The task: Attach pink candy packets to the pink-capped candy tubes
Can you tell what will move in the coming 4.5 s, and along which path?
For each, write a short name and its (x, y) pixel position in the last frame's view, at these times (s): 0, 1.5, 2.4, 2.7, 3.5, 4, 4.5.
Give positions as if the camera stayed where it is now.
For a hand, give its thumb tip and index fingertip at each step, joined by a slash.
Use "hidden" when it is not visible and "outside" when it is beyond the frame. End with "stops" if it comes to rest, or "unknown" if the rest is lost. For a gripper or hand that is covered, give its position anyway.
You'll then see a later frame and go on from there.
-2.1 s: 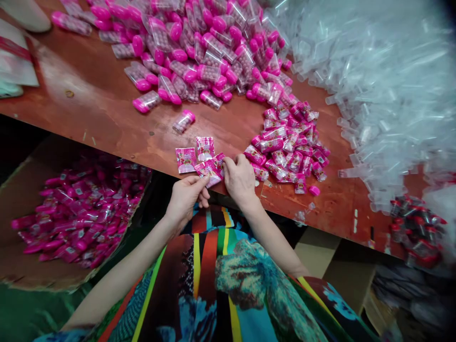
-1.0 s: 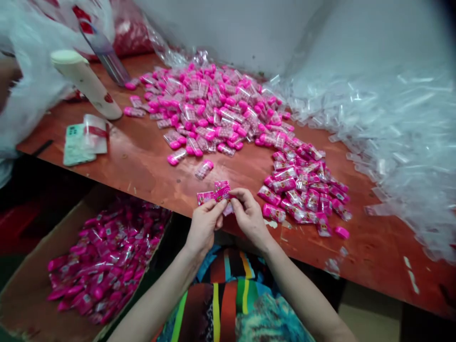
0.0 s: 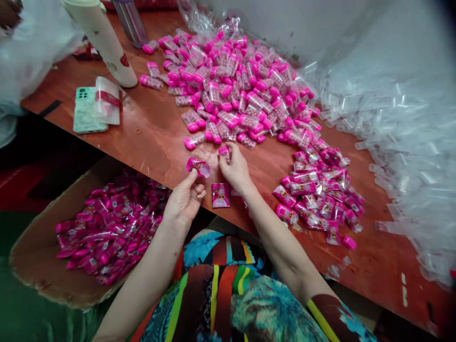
pink-capped candy tube: (225, 153) (259, 199) (257, 202) (261, 204) (282, 207) (278, 196) (289, 200)
pink printed packet sleeve: (198, 167) (251, 182) (255, 194) (255, 193) (258, 200) (262, 202) (262, 205)
left hand: (201, 168)/(196, 175) (262, 192)/(256, 202) (267, 200)/(256, 208) (267, 203)/(259, 205) (258, 191)/(246, 199) (264, 200)/(259, 215) (256, 197)/(249, 211)
right hand: (220, 157)/(223, 145) (259, 208)/(260, 189) (252, 214)/(257, 190) (262, 213)/(259, 191) (276, 218)/(275, 212) (263, 205)/(275, 190) (285, 206)/(285, 195)

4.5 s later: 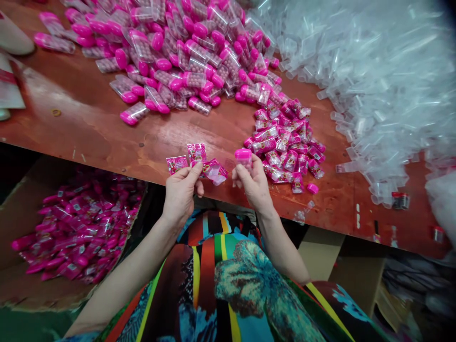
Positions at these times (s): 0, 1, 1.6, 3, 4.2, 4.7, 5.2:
pink-capped candy tube: (243, 161) (221, 182) hidden (217, 174) (214, 173) hidden hidden
left hand: (204, 163)/(201, 180) (215, 169)/(208, 175) (217, 170)/(213, 191) (226, 177)/(219, 190) (226, 181)/(224, 187) (219, 189)/(221, 200) (190, 168)/(193, 173)
right hand: (236, 166)/(239, 157) (220, 188)/(225, 168) unknown

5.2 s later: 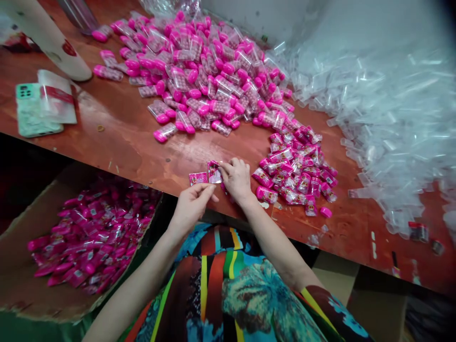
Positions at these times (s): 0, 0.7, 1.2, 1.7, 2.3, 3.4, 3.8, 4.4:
pink-capped candy tube: hidden hidden hidden (227, 161) (241, 179) (239, 181) (236, 186) (233, 185)
pink printed packet sleeve: (215, 172) (195, 152) (168, 154) (196, 153) (226, 165) (229, 169) stops
left hand: (215, 185)/(216, 189) (199, 153)/(192, 167) (172, 153)/(165, 164) (199, 151)/(190, 165) (231, 163)/(221, 179) (246, 179)/(234, 190) (243, 176)/(234, 187) (240, 177)/(234, 190)
right hand: (219, 166)/(218, 165) (198, 157)/(193, 147) (190, 129)/(182, 127) (223, 154)/(221, 155) (241, 178)/(239, 180) (237, 186)/(238, 170) (242, 189)/(243, 174) (238, 192)/(241, 177)

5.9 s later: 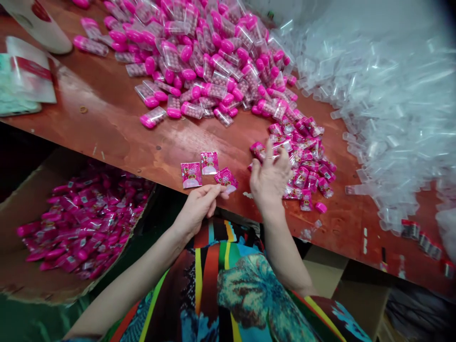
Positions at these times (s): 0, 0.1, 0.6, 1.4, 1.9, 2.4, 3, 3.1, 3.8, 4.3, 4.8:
pink-capped candy tube: (153, 118) (153, 118) (153, 118) (153, 118) (150, 126) (207, 157) (227, 167) (227, 168) (224, 175) (225, 179) (224, 169)
pink printed packet sleeve: (209, 162) (209, 162) (205, 161) (166, 143) (120, 147) (181, 144) (208, 154) (209, 154) (214, 157) (216, 159) (219, 161)
left hand: (226, 185)/(228, 193) (221, 185)/(223, 193) (203, 168)/(202, 168) (169, 142)/(168, 157) (125, 146)/(117, 162) (183, 144)/(179, 156) (211, 154)/(205, 163) (212, 154)/(206, 164) (222, 161)/(216, 172) (229, 167)/(224, 180) (232, 168)/(227, 184)
right hand: (250, 161)/(259, 145) (229, 162)/(232, 147) (212, 166)/(205, 156) (174, 144)/(165, 141) (152, 128)/(146, 125) (211, 153)/(208, 151) (234, 165)/(230, 161) (234, 166)/(230, 162) (227, 177)/(228, 164) stops

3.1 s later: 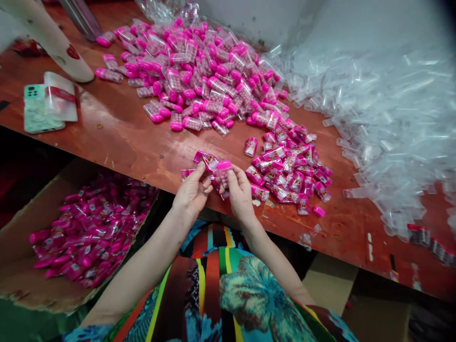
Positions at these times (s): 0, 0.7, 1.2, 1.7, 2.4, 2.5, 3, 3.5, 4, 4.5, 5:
pink-capped candy tube: (223, 173) (221, 180) (222, 183) (221, 174) (218, 174) (217, 173) hidden hidden hidden hidden hidden
pink printed packet sleeve: (206, 161) (210, 163) (212, 165) (215, 166) (217, 172) (216, 171) hidden hidden hidden hidden hidden
pink printed packet sleeve: hidden hidden hidden hidden (206, 166) (206, 166) (206, 166) (202, 163) (180, 158) (173, 154) (176, 144)
left hand: (209, 160)/(203, 169) (217, 166)/(213, 176) (224, 171)/(220, 184) (226, 172)/(223, 187) (229, 176)/(222, 188) (230, 176)/(225, 187) (214, 187)/(215, 198) (199, 164)/(199, 170) (188, 156)/(179, 170) (182, 151)/(176, 161) (183, 139)/(179, 154)
right hand: (229, 170)/(225, 167) (222, 181)/(225, 169) (224, 178)/(225, 169) (223, 181)/(226, 171) (224, 184)/(226, 179) (224, 183)/(226, 179) (223, 169)/(225, 156) (207, 171)/(201, 162) (210, 165)/(212, 157) (206, 157)/(208, 151) (186, 146)/(180, 142)

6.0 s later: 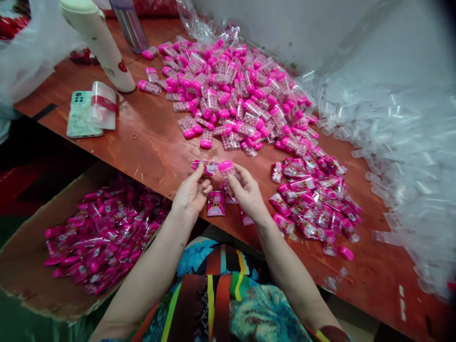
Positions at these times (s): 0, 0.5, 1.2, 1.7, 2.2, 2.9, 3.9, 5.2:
pink-capped candy tube: (226, 172) (238, 188) (254, 195) (257, 197) hidden hidden hidden hidden
pink printed packet sleeve: (205, 168) (225, 175) (252, 190) (257, 195) hidden hidden hidden hidden
pink-capped candy tube: (249, 149) (249, 149) (249, 149) (249, 149) (249, 149) (249, 149) (247, 147) (247, 191)
pink printed packet sleeve: hidden hidden (239, 180) (239, 180) (239, 180) (237, 175) (227, 162) (242, 172)
left hand: (209, 162)/(201, 172) (227, 170)/(225, 179) (262, 196)/(256, 206) (269, 206)/(262, 222) (252, 215)/(249, 227) (242, 182)/(238, 187) (230, 163)/(220, 171) (252, 180)/(245, 187)
right hand: (229, 174)/(227, 164) (243, 191)/(243, 181) (256, 204)/(261, 188) (267, 209)/(262, 200) (273, 197)/(279, 182) (241, 183)/(238, 173) (242, 153)/(240, 150) (253, 198)/(257, 184)

